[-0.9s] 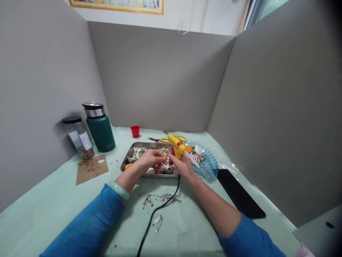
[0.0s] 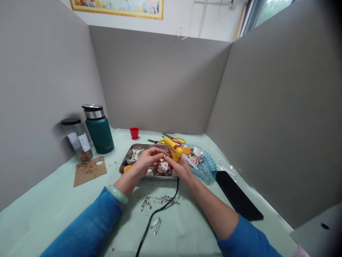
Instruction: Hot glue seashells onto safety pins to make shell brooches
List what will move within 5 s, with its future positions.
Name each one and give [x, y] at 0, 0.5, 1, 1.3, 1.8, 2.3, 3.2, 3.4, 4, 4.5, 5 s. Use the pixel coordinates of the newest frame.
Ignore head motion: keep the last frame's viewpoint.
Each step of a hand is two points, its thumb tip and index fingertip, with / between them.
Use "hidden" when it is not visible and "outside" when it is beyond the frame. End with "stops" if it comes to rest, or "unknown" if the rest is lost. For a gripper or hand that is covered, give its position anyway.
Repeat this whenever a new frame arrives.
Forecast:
yellow hot glue gun: [174, 148] [176, 147] [167, 153] stops
tiny seashell: [164, 153] [159, 151] [147, 144] [149, 144] stops
left hand: [166, 155]/[164, 153] [161, 152]/[159, 153] [149, 142]/[147, 143] [150, 143]/[149, 143] stops
right hand: [166, 157]/[166, 153] [168, 154]/[168, 152] [162, 162]/[162, 162] stops

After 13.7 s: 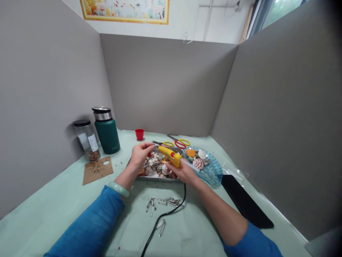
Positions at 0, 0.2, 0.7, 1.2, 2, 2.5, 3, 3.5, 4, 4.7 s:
yellow hot glue gun: [171, 156] [172, 156] [171, 156] [172, 156] [170, 156] [172, 156] [171, 155] [171, 156] [158, 168] [161, 168]
right hand: [166, 164]/[166, 164] [166, 163]/[167, 164] [166, 164]/[166, 164] [166, 163]/[167, 163] [166, 164]/[166, 163] [167, 163]/[167, 163] [166, 164]/[166, 163] [167, 164]/[168, 162] [162, 172]/[163, 167] [162, 152]/[162, 149]

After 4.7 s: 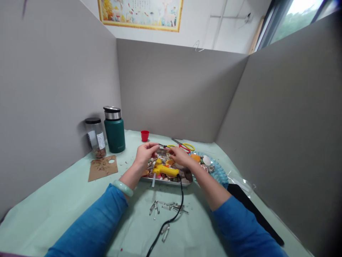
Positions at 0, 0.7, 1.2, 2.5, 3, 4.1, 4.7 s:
tiny seashell: [159, 146] [167, 147] [170, 149] hidden hidden hidden hidden
left hand: [161, 146]/[159, 145] [167, 149]/[167, 147] [168, 151]/[172, 152] [168, 152]/[172, 154] [165, 154]/[173, 150] [168, 154]/[170, 147] [169, 152]/[168, 147]
right hand: [167, 155]/[167, 152] [170, 153]/[170, 148] [170, 153]/[171, 149] [172, 153]/[173, 148] [172, 153]/[173, 148] [174, 149]/[171, 151] [174, 151]/[170, 150]

